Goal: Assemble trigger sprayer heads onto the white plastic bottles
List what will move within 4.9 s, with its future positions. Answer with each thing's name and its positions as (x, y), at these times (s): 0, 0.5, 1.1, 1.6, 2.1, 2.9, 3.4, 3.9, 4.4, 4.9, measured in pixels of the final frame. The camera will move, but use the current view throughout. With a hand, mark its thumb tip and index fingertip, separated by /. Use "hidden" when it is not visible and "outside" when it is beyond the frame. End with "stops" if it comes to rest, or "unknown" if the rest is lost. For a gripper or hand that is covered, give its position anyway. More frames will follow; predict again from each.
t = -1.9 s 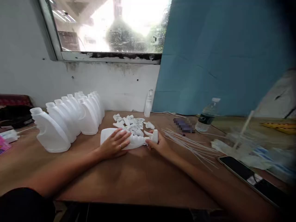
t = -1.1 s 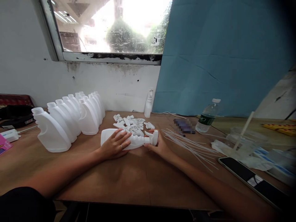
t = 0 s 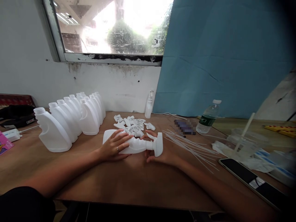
white plastic bottle: (124, 142) (126, 144) (130, 144) (136, 104) (141, 107) (144, 107) stops
white trigger sprayer head: (158, 144) (161, 146) (168, 139) (137, 85) (142, 92) (146, 94) stops
white trigger sprayer head: (150, 126) (150, 126) (150, 126) (150, 126) (150, 126) (150, 126) (151, 127) (151, 130) (142, 150) (140, 152)
small white ring gasket: hidden hidden hidden hidden hidden hidden hidden (155, 143) (149, 146) (143, 148)
left hand: (129, 155)/(130, 147) (131, 157)/(132, 148) (125, 141)/(132, 130) (133, 102)/(131, 101) (141, 106)/(138, 105) (146, 108)/(144, 106) (151, 127)/(151, 124) (148, 131)/(152, 126) (141, 154)/(142, 143) (141, 156)/(144, 149)
right hand: (147, 160)/(146, 131) (146, 154)/(146, 134) (151, 147)/(150, 125) (153, 150)/(148, 145) (152, 148)/(147, 146) (152, 148)/(146, 145) (153, 148)/(149, 147) (154, 143)/(152, 145) (150, 145)/(147, 145) (146, 157)/(144, 150)

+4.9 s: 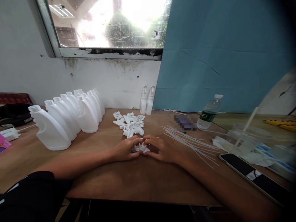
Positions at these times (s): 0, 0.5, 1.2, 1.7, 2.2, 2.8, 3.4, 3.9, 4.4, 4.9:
thin plastic dip tube: hidden hidden hidden hidden hidden (205, 111) (161, 118) (158, 120) (139, 125) (131, 112)
left hand: (141, 153)/(144, 145) (142, 155)/(144, 149) (142, 153)/(142, 146) (140, 152)/(142, 145) (140, 153)/(143, 145) (141, 152)/(144, 141) (140, 154)/(145, 140) (141, 153)/(146, 140) (141, 153)/(146, 142) (143, 148)/(143, 140)
right hand: (146, 153)/(144, 147) (146, 154)/(143, 148) (147, 154)/(144, 149) (174, 127)/(175, 130) (177, 125)/(176, 126) (188, 109)/(183, 107) (146, 137)/(147, 141) (144, 138)/(145, 142) (141, 140)/(145, 145) (150, 144)/(141, 137)

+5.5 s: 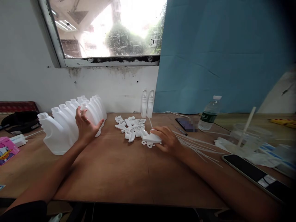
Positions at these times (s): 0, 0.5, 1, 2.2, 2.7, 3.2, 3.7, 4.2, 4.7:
white plastic bottle: (91, 120) (92, 121) (115, 131) (123, 141) stops
white trigger sprayer head: (151, 138) (179, 115) (177, 118) (155, 138) stops
thin plastic dip tube: (150, 122) (157, 125) (155, 125) hidden hidden hidden hidden hidden hidden
left hand: (103, 121)/(88, 108) (99, 121)/(82, 110) (120, 138)/(122, 126) (128, 151)/(130, 135) stops
right hand: (155, 140)/(151, 133) (178, 118)/(174, 116) (178, 119)/(176, 120) (149, 143)/(149, 136) (148, 141)/(151, 137) (148, 142)/(151, 137) (147, 145)/(151, 135) (147, 145)/(150, 135) (147, 143)/(148, 138)

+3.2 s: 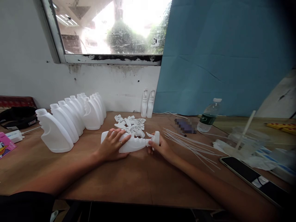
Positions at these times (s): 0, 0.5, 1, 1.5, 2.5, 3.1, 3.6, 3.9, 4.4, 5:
white plastic bottle: (123, 141) (123, 141) (124, 142) (123, 142) (129, 148) (129, 120) (136, 105) (139, 106) stops
white trigger sprayer head: (156, 139) (155, 139) (156, 139) (155, 139) (162, 149) (150, 90) (135, 90) (140, 93) stops
left hand: (128, 152)/(131, 136) (128, 152)/(131, 136) (129, 153)/(131, 136) (129, 152)/(131, 136) (128, 161)/(134, 140) (121, 119)/(123, 115) (136, 105)/(133, 103) (140, 107)/(137, 105) (141, 108)/(139, 106) (147, 118)/(146, 116)
right hand: (148, 142)/(151, 138) (146, 144)/(150, 135) (146, 145)/(150, 135) (147, 143)/(148, 138) (146, 157)/(146, 140) (152, 139)/(151, 124) (151, 148)/(147, 147) (150, 148)/(147, 148) (149, 147)/(149, 149) (150, 146)/(146, 143)

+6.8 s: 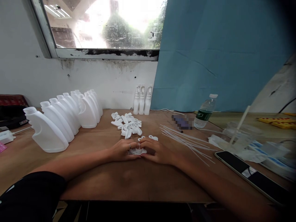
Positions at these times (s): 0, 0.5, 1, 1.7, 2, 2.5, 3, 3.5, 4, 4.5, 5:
white trigger sprayer head: (138, 151) (138, 151) (140, 149) (141, 150) (141, 150) (142, 150) (142, 150) (142, 150) (141, 147) (142, 145) (152, 131)
thin plastic dip tube: hidden hidden hidden (190, 109) (191, 113) (162, 116) (160, 116) (156, 118) (156, 120) (156, 129) (159, 113)
left hand: (140, 157)/(139, 150) (140, 157)/(139, 149) (140, 155)/(140, 146) (141, 156)/(142, 147) (142, 156)/(144, 142) (143, 156)/(146, 145) (142, 156)/(146, 143) (142, 156)/(145, 144) (139, 138)/(139, 129) (97, 103)/(79, 92) (99, 106)/(88, 92)
right hand: (143, 155)/(140, 150) (144, 149)/(141, 145) (168, 129)/(170, 128) (191, 111)/(185, 103) (169, 117)/(164, 117) (147, 134)/(145, 140) (147, 135)/(146, 142) (141, 143)/(144, 146) (144, 137)/(146, 142) (144, 154)/(140, 138) (153, 137)/(152, 124)

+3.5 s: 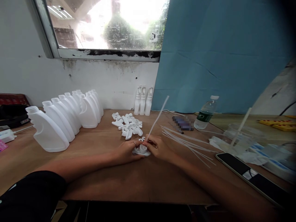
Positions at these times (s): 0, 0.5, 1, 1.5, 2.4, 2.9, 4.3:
white plastic bottle: (88, 113) (88, 113) (88, 113) (92, 112) (116, 122) (119, 123) (125, 138)
white trigger sprayer head: (142, 151) (142, 148) (142, 146) (153, 132) (192, 114) (184, 117) (156, 136)
thin plastic dip tube: (157, 119) (156, 121) (157, 130) (160, 114) (161, 116) (159, 119) hidden
left hand: (143, 157)/(145, 145) (139, 139)/(139, 130) (98, 103)/(80, 92) (100, 106)/(89, 92) (127, 128)/(132, 116) (130, 131)/(135, 118) (138, 147)/(139, 134)
right hand: (142, 143)/(145, 147) (145, 138)/(147, 143) (144, 155)/(140, 139) (154, 138)/(152, 124) (192, 113)/(190, 113) (182, 115)/(180, 115) (149, 138)/(152, 134)

